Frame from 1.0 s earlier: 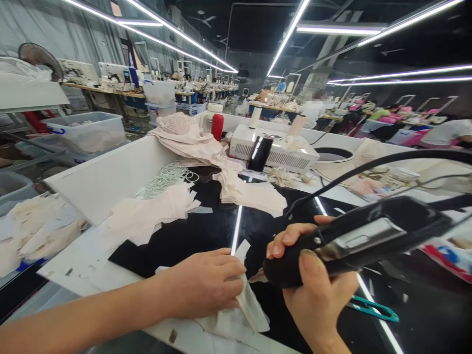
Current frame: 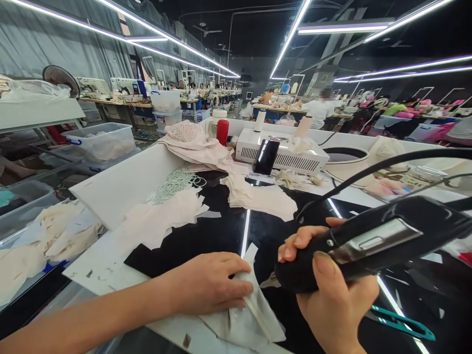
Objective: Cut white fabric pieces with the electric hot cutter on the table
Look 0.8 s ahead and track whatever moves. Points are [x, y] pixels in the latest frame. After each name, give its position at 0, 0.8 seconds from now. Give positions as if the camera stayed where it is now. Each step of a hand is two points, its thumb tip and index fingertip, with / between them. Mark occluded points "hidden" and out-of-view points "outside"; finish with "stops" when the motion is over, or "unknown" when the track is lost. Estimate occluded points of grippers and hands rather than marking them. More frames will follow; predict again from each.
black electric hot cutter: [369, 244] [342, 226]
right hand: [311, 244]/[327, 225] [294, 224]/[317, 212]

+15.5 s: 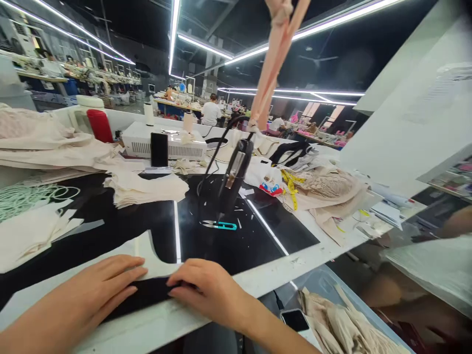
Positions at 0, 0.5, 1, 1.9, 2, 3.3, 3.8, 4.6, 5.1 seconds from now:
black electric hot cutter: [235, 175] [228, 184] [171, 174] [155, 177] [151, 178] [145, 179] [153, 179] [137, 180] [132, 181]
white fabric piece: [103, 267] [132, 286] [122, 305] [119, 305] [120, 306] [111, 307] stops
left hand: [131, 280]/[147, 270] [167, 308]/[169, 293] [174, 276]/[173, 286] [175, 275]/[173, 287] [176, 274]/[173, 286] [181, 271]/[181, 262] [182, 274]/[181, 263] [177, 271]/[180, 268] [173, 273]/[179, 267]
right hand: [168, 295]/[167, 291] [227, 216]/[239, 194] [184, 182]/[202, 182] [188, 189]/[198, 175] [186, 190]/[196, 177] [182, 195]/[194, 179] [187, 192]/[199, 178] [179, 197]/[191, 181] [178, 197]/[190, 181]

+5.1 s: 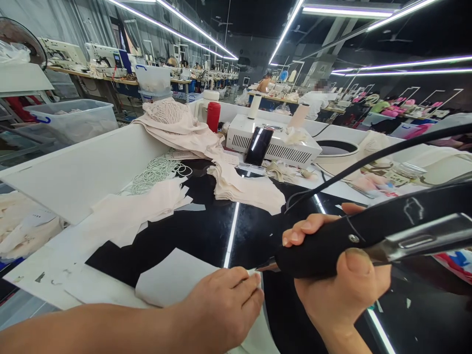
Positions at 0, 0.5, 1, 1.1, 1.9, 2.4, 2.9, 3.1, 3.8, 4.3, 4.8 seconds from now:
black electric hot cutter: [383, 233] [378, 231] [378, 232] [385, 232] outside outside outside outside outside outside outside
white fabric piece: [195, 287] [195, 287] [195, 287] [195, 286] [196, 266] [196, 264] stops
left hand: [254, 296]/[261, 292] [254, 296]/[258, 291] [252, 292]/[258, 291] [251, 291]/[257, 292] [263, 306]/[267, 313] [272, 303]/[258, 316] [268, 296]/[258, 308] [266, 299]/[254, 312] [272, 303]/[262, 312] [272, 303]/[268, 308] [262, 297]/[265, 304]
right hand: [335, 236]/[344, 209] [333, 236]/[342, 207] [327, 236]/[337, 209] [337, 237]/[348, 208] [419, 304]/[401, 249] [408, 307]/[398, 255] [396, 300]/[392, 268] [397, 300]/[384, 277] [391, 297]/[389, 268] [391, 294]/[396, 255] [436, 326]/[420, 267]

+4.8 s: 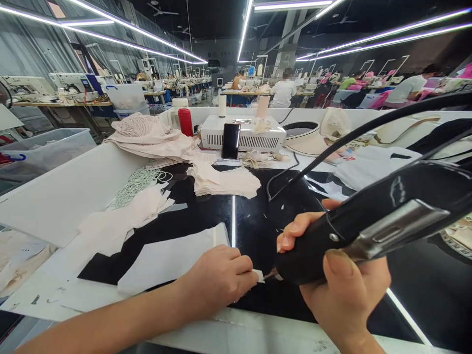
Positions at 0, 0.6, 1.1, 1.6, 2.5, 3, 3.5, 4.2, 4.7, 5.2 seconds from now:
black electric hot cutter: [372, 222] [369, 224] [344, 238] [314, 219] [328, 228] [314, 233] [329, 240] [352, 202] [335, 199] [302, 188]
white fabric piece: [184, 257] [185, 257] [188, 258] [190, 258] [190, 259] [188, 259] [188, 258] [204, 270] [216, 280] [211, 267]
left hand: [248, 272]/[252, 277] [238, 265]/[241, 273] [232, 265]/[237, 274] [235, 265]/[233, 276] [235, 264]/[235, 276] stops
right hand: [323, 240]/[326, 206] [319, 242]/[326, 209] [321, 243]/[328, 207] [292, 222]/[306, 195] [310, 230]/[323, 198] [300, 241]/[313, 205] [314, 239]/[326, 205] [309, 213]/[323, 193] [302, 201]/[306, 200] [275, 195]/[284, 190]

